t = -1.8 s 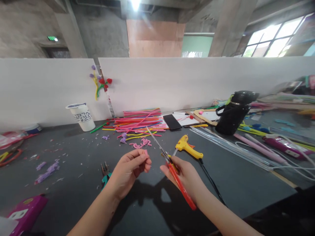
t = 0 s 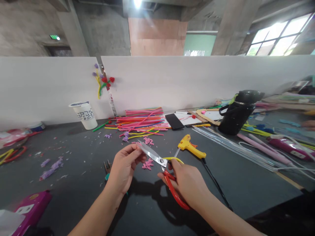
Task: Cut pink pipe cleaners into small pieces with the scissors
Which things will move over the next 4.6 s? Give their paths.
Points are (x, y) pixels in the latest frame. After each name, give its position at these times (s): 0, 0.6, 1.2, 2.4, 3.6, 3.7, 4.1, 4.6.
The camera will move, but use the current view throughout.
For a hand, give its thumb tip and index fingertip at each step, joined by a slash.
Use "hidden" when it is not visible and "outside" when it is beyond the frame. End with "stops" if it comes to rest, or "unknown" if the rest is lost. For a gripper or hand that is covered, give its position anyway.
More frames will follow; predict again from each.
red and yellow handled scissors: (164, 165) (164, 165) (165, 166) (169, 158) (164, 165) stops
small pink pipe cleaner piece: (140, 146) (140, 146) (141, 145) (163, 170) (140, 146) stops
left hand: (143, 149)/(143, 150) (142, 148)/(142, 149) (142, 148)/(142, 150) (164, 170)/(165, 173) (143, 149)/(143, 149) stops
right hand: (161, 173)/(171, 171) (160, 173)/(171, 172) (163, 172)/(173, 172) (164, 167)/(164, 169) (160, 173)/(169, 171) (161, 173)/(170, 172) (160, 173)/(170, 173) (162, 173)/(172, 174)

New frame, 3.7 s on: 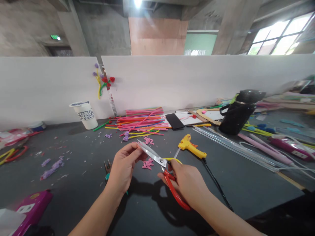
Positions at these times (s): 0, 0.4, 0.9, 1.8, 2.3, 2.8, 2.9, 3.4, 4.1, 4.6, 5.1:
red and yellow handled scissors: (164, 165) (165, 166) (166, 165) (172, 155) (168, 158) (166, 164) (166, 165) stops
small pink pipe cleaner piece: (140, 146) (140, 146) (141, 146) (164, 173) (163, 170) (145, 150) (144, 148) (142, 147) (144, 146) (144, 149) (144, 149)
left hand: (143, 148)/(143, 149) (143, 148)/(143, 149) (143, 148)/(143, 151) (166, 173)/(166, 178) (163, 173)/(166, 173) (148, 151)/(148, 155) (146, 151)/(147, 152) (146, 150)/(146, 152) (144, 149)/(144, 150) (146, 151)/(147, 154) (146, 151)/(147, 154)
right hand: (161, 173)/(170, 172) (161, 173)/(170, 173) (162, 172)/(172, 174) (164, 166)/(165, 168) (165, 169)/(165, 170) (162, 175)/(170, 170) stops

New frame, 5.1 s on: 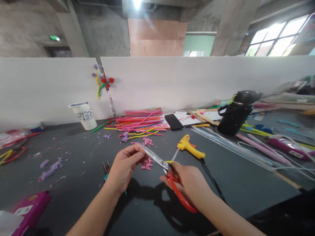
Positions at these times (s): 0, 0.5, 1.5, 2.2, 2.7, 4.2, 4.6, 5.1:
red and yellow handled scissors: (166, 168) (176, 151) (173, 155) (164, 166) stops
small pink pipe cleaner piece: (143, 149) (161, 168) (152, 156) (140, 146) stops
left hand: (145, 152)/(146, 154) (162, 167)/(163, 172) (154, 158)/(155, 160) (142, 149)/(143, 153) (141, 149)/(141, 152) (143, 150)/(144, 151) stops
right hand: (163, 176)/(172, 175) (165, 161)/(167, 165) (165, 164)/(172, 168) (160, 175)/(169, 172) (160, 174)/(169, 172) (160, 175)/(169, 175) (159, 175)/(169, 175) (161, 172)/(170, 174)

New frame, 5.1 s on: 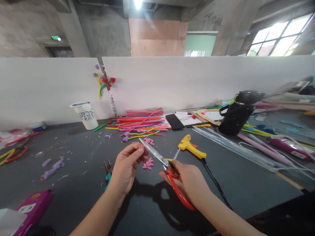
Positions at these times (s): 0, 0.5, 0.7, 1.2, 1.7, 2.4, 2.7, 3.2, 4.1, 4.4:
red and yellow handled scissors: (166, 165) (175, 151) (170, 154) (171, 153) (172, 152) (175, 149) (172, 148) (171, 148) (159, 154) (163, 152)
small pink pipe cleaner piece: (142, 146) (162, 166) (163, 168) (163, 168) (162, 166) hidden hidden hidden hidden hidden
left hand: (144, 149)/(144, 149) (163, 166)/(162, 170) (164, 170)/(163, 174) (164, 167)/(163, 175) (164, 167)/(163, 173) (143, 156)/(142, 162) (135, 151)/(138, 151) (143, 145)/(145, 148) (152, 160)/(151, 161) (153, 158)/(152, 158)
right hand: (163, 172)/(172, 173) (165, 161)/(167, 163) (163, 166)/(165, 167) (162, 165)/(163, 165) (162, 160)/(165, 163) (167, 156)/(170, 160) (167, 157)/(169, 161) (167, 158)/(170, 163) (163, 165)/(163, 162) (163, 161)/(171, 163)

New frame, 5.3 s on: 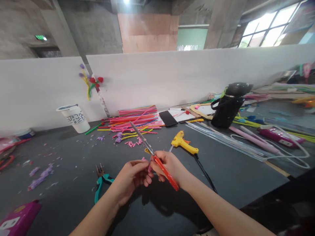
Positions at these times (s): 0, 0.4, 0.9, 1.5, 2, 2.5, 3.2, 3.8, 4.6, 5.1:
red and yellow handled scissors: (153, 153) (162, 143) (154, 152) (155, 159) (154, 163) (153, 163) (153, 164) (162, 151) (159, 155) (155, 165)
small pink pipe cleaner piece: (150, 166) (153, 159) (152, 165) (131, 148) (126, 146) (125, 146) (126, 146) (144, 155) (147, 159) (128, 148)
left hand: (150, 164)/(152, 171) (153, 167)/(150, 177) (153, 167)/(152, 166) (133, 151)/(132, 150) (129, 149)/(130, 149) (129, 149)/(129, 149) (128, 148)/(128, 147) (145, 158)/(148, 162) (148, 161)/(149, 162) (132, 152)/(132, 153)
right hand: (152, 166)/(152, 165) (153, 154)/(157, 156) (152, 164)/(155, 163) (154, 169)/(160, 167) (155, 172)/(162, 169) (152, 174)/(161, 169) (152, 172)/(161, 171) (155, 162)/(161, 167) (154, 165)/(159, 165) (153, 175)/(161, 171)

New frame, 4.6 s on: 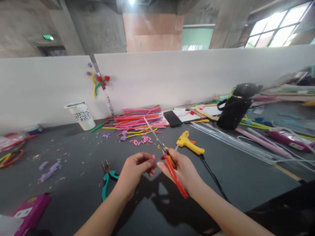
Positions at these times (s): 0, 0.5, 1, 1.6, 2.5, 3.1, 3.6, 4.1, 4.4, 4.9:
red and yellow handled scissors: (165, 153) (160, 163) (160, 163) (160, 163) (164, 156) (167, 152) (163, 159) (160, 163) stops
small pink pipe cleaner piece: (154, 157) (135, 145) (134, 144) (134, 145) (148, 151) (161, 167) (143, 150) (136, 145) stops
left hand: (155, 159)/(155, 160) (139, 149)/(139, 151) (138, 149)/(139, 150) (138, 148)/(139, 150) (150, 154)/(152, 157) (162, 167)/(163, 169) (145, 152)/(146, 153) (139, 150)/(139, 150) stops
right hand: (160, 164)/(165, 164) (159, 173)/(167, 169) stops

